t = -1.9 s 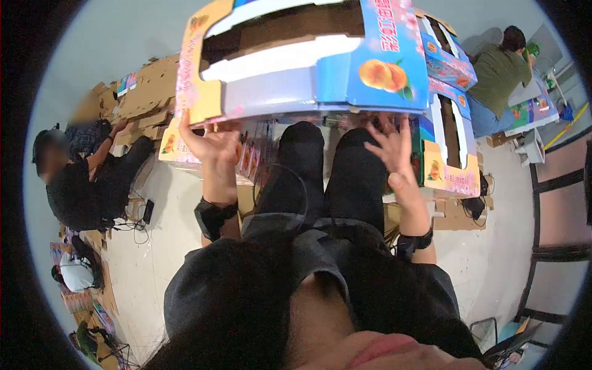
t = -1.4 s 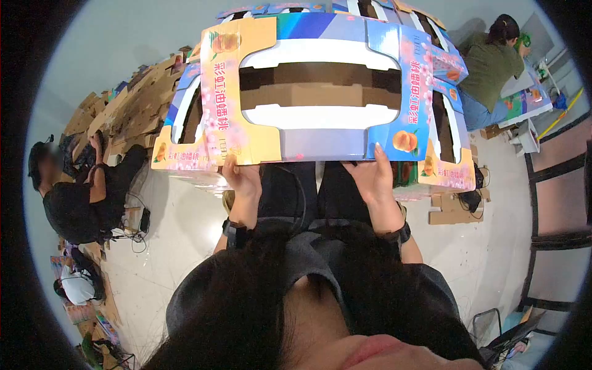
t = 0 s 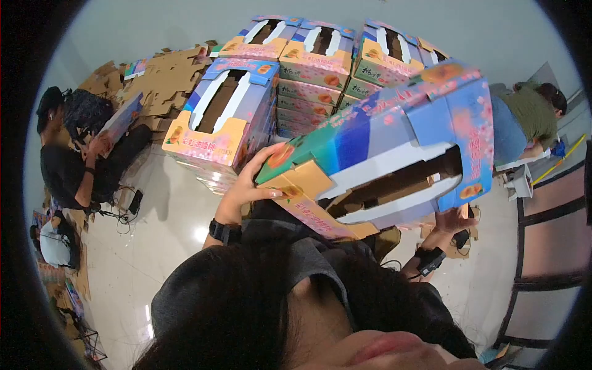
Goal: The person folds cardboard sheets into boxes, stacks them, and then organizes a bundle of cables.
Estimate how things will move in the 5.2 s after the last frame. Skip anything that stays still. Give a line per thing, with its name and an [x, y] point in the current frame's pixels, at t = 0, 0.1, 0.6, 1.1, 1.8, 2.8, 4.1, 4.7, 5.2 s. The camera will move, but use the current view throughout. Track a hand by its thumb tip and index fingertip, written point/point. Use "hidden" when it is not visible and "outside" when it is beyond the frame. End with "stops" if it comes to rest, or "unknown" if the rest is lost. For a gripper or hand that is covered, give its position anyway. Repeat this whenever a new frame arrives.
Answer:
colorful peach-print cardboard box: [379, 153] [379, 153] [368, 142] [355, 129] [310, 19] [317, 23] [322, 26] [320, 41] [320, 41]
left hand: [280, 197]/[282, 146] [275, 197]/[278, 148] [262, 202]/[265, 157] [253, 212]/[256, 164] [234, 100]/[243, 80] [282, 33]/[274, 39] [289, 36]/[274, 41] [267, 78]/[259, 74] [235, 127]/[223, 118]
right hand: [471, 211]/[462, 184] [464, 214]/[450, 182] [485, 163]/[466, 138] [343, 241]/[341, 216] [365, 95]/[369, 74] [345, 41]/[352, 46] [332, 57]/[351, 45] [377, 152]/[379, 142] [375, 174]/[374, 167]

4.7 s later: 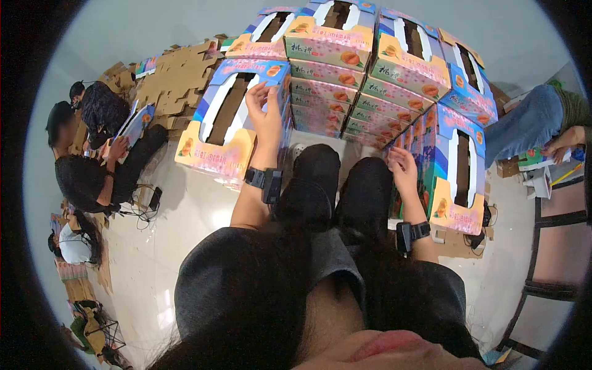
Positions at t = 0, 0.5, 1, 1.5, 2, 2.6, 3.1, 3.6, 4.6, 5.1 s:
left hand: [272, 90]/[264, 86] [242, 146]/[229, 138] [253, 170]/[242, 156] [249, 166]/[242, 153] stops
right hand: [392, 161]/[395, 149] [389, 185]/[389, 178] [366, 190]/[363, 188] [356, 194]/[354, 194] stops

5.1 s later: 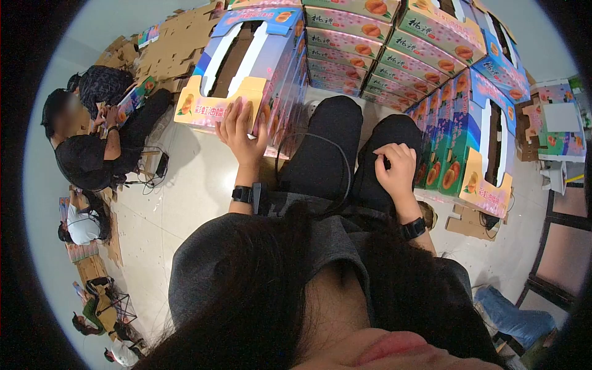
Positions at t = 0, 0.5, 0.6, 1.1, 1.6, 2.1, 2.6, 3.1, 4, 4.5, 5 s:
left hand: [259, 121]/[251, 104] [261, 119]/[250, 103] [255, 116]/[242, 99] [279, 98]/[257, 67] [280, 99]/[259, 67] [255, 87]/[224, 68] [220, 97]/[181, 98] [215, 98]/[185, 119] [209, 100]/[209, 103] [214, 103]/[196, 126] [211, 105]/[196, 122]
right hand: [383, 156]/[381, 154] [383, 156]/[381, 155] [383, 156]/[381, 155] [383, 157]/[381, 155] [465, 157]/[488, 148] [479, 158]/[499, 151] [501, 187]/[516, 195] [504, 203]/[497, 199] [503, 203]/[495, 200] [435, 126]/[466, 107] [245, 101]/[275, 82]

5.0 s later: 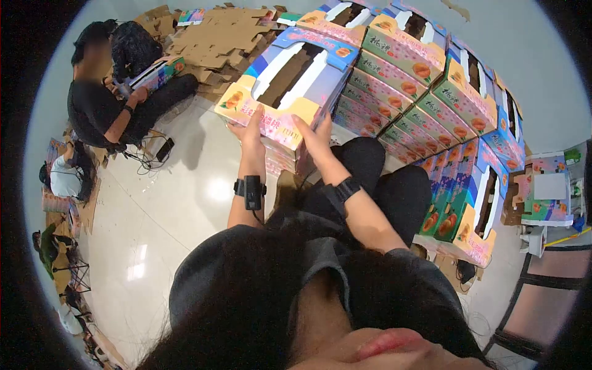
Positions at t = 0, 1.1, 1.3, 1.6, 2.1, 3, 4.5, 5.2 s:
colorful peach-print cardboard box: [287, 85] [274, 87] [269, 90] [258, 81] [282, 91] [351, 87] [395, 134] [432, 145]
left hand: [260, 110]/[233, 120] [211, 107]/[205, 111] [203, 123]/[204, 114] [190, 136]/[195, 115] [194, 132]/[190, 117] [238, 124]/[271, 103] [308, 172]/[307, 103] [383, 199]/[382, 132]
right hand: [298, 118]/[324, 109] [287, 124]/[318, 104] [268, 138]/[310, 107] [273, 138]/[324, 108] [311, 135]/[313, 117] [400, 150]/[403, 116] [458, 223]/[473, 173] [504, 216]/[504, 170]

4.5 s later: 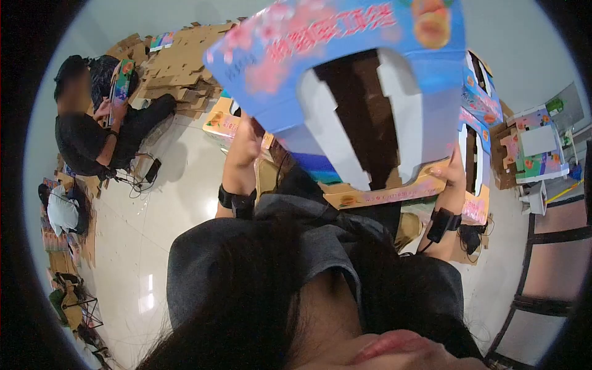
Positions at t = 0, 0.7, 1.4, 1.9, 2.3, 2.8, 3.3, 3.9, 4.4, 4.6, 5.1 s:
colorful peach-print cardboard box: [352, 102] [394, 103] [363, 103] [330, 108] [377, 106] [490, 176] [482, 159] stops
left hand: [257, 132]/[258, 84] [332, 144]/[325, 91] [292, 117]/[298, 90] [247, 113]/[259, 96] [290, 85]/[303, 77] [453, 180]/[450, 141] [447, 219]/[451, 167] [450, 214]/[450, 165] [451, 211]/[449, 167] [450, 212]/[448, 172] [441, 208]/[444, 177]
right hand: [433, 170]/[438, 122] [479, 149]/[470, 111] [458, 168]/[460, 120] [415, 176]/[415, 152] [479, 188]/[477, 170] [514, 254]/[515, 237] [507, 223]/[502, 211] stops

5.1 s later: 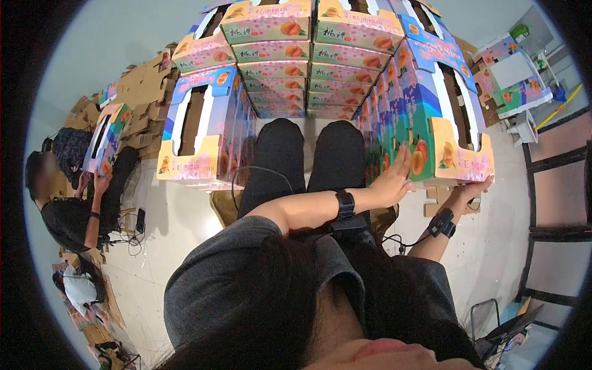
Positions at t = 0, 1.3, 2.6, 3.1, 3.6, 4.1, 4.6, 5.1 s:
colorful peach-print cardboard box: [446, 114] [430, 117] stops
colorful peach-print cardboard box: [106, 139] [106, 139] [168, 150] [173, 118] [226, 130] [228, 140] [238, 87] [233, 82]
left hand: [411, 184]/[406, 150] [211, 147]/[194, 114] [151, 186]/[160, 175] [128, 191]/[138, 153] [182, 194]/[184, 162] [172, 175]/[186, 158] [215, 159]/[259, 145] [245, 153]/[273, 138]
right hand: [492, 177]/[484, 161] [500, 173]/[517, 186] [208, 140]/[214, 137] [308, 89]/[298, 76] [427, 109]/[419, 90] [421, 110]/[368, 76] [326, 152]/[339, 114] [304, 104]/[349, 80]

